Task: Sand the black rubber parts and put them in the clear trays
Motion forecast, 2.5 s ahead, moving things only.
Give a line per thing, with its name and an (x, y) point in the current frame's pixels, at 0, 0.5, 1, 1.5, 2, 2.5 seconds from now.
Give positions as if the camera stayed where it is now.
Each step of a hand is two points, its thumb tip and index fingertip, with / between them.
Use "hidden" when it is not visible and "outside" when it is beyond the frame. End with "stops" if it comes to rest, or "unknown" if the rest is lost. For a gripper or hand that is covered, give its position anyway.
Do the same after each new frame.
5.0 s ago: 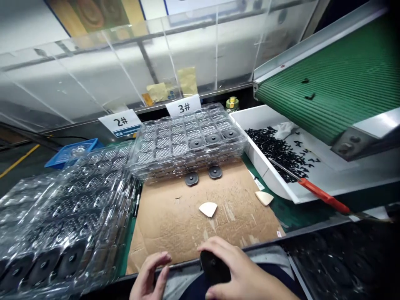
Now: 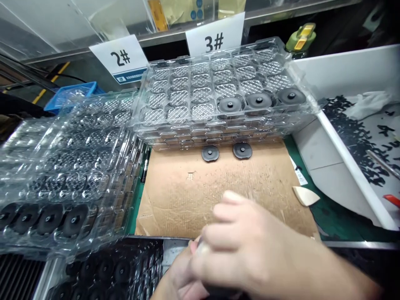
black rubber disc part: hidden (220, 254) (202, 231) (187, 212) (181, 207) (192, 226)
white wedge-shaped sanding sponge: (204, 248) (214, 234) (179, 224) (218, 207) (168, 203) (211, 186)
left hand: (210, 240)/(226, 248) (218, 236)/(237, 244) unknown
right hand: (212, 276)/(203, 273) (220, 241)/(207, 250) (205, 215)/(184, 217) (224, 208)/(213, 204) (191, 226)/(173, 216) (219, 193)/(206, 187)

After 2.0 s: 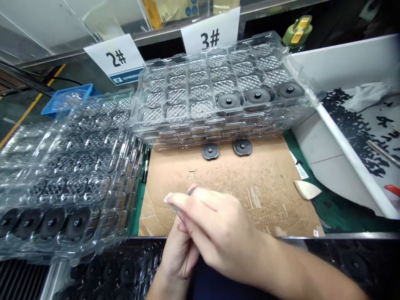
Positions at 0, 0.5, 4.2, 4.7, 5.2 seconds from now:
black rubber disc part: (185, 204) (197, 222) (197, 215) (194, 227) (191, 239)
white wedge-shaped sanding sponge: (172, 200) (214, 183) (184, 231) (178, 249) (200, 235)
left hand: (188, 212)/(189, 192) (188, 226)/(197, 195) (191, 229)/(201, 206) unknown
right hand: (196, 222)/(178, 213) (223, 189)/(210, 184) (209, 241)/(180, 243) (201, 250)/(177, 245) (213, 237)/(189, 238)

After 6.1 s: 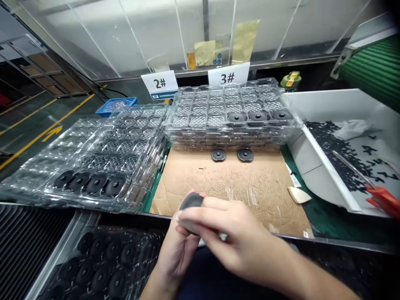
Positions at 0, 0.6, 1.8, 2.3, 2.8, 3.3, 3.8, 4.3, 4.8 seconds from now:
black rubber disc part: (198, 194) (196, 192) (204, 177) (204, 184) (204, 190) (193, 187) (199, 183) (205, 197) (216, 189)
white wedge-shaped sanding sponge: (186, 222) (227, 183) (205, 185) (205, 170) (200, 173) (205, 185) stops
right hand: (201, 225)/(181, 217) (229, 183)/(223, 176) (209, 182)/(197, 177) (215, 178)/(202, 173) (209, 170)/(197, 168) (215, 184)/(206, 178) (220, 186)/(214, 181) (213, 199)/(213, 196) (227, 194)/(231, 193)

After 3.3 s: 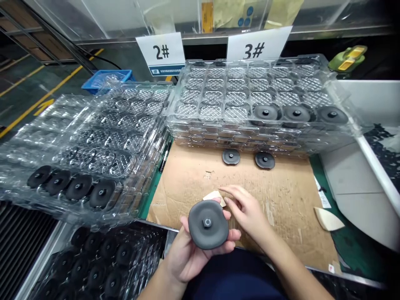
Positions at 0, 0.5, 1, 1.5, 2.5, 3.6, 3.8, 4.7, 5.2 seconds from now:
black rubber disc part: (208, 224) (215, 215) (222, 241) (236, 229) (242, 248) (113, 164) (118, 164) stops
black rubber disc part: (231, 157) (231, 157) (231, 157) (231, 157) (231, 157) (231, 157) (231, 157) (236, 177) (237, 222)
left hand: (186, 214)/(215, 203) (222, 234)/(188, 192) (236, 279)/(222, 205) (250, 261)/(216, 188) (268, 266)/(246, 241) (118, 170)/(107, 153) (188, 173)/(193, 164) (250, 189)/(229, 164) (238, 211)/(248, 208)
right hand: (227, 200)/(217, 191) (240, 215)/(232, 206) (239, 252)/(239, 249) (256, 239)/(262, 240) (256, 199)/(253, 200) (227, 189)/(221, 191) (229, 190)/(222, 192) (253, 172)/(238, 174) (243, 205)/(230, 210)

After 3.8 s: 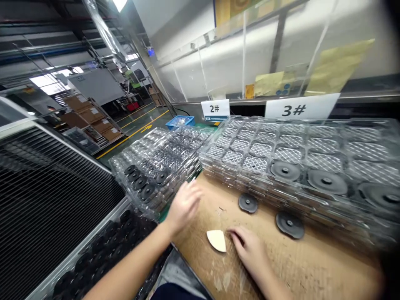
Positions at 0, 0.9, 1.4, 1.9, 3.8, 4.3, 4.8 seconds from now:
white wedge-shaped sanding sponge: (217, 240) (217, 240) (217, 240) (217, 240) (199, 258) (246, 271) (220, 269)
black rubber disc part: (248, 203) (244, 224) (225, 268) (199, 230) hidden (213, 272) (209, 255)
left hand: (198, 199)/(204, 193) (247, 240)/(235, 206) (222, 250)/(239, 258) (187, 222)/(197, 213) unknown
right hand: (234, 235)/(227, 234) (256, 224)/(243, 220) (227, 246)/(220, 249) (217, 253)/(216, 237) (219, 268)/(204, 258) (255, 275)/(246, 259) (229, 287)/(212, 260)

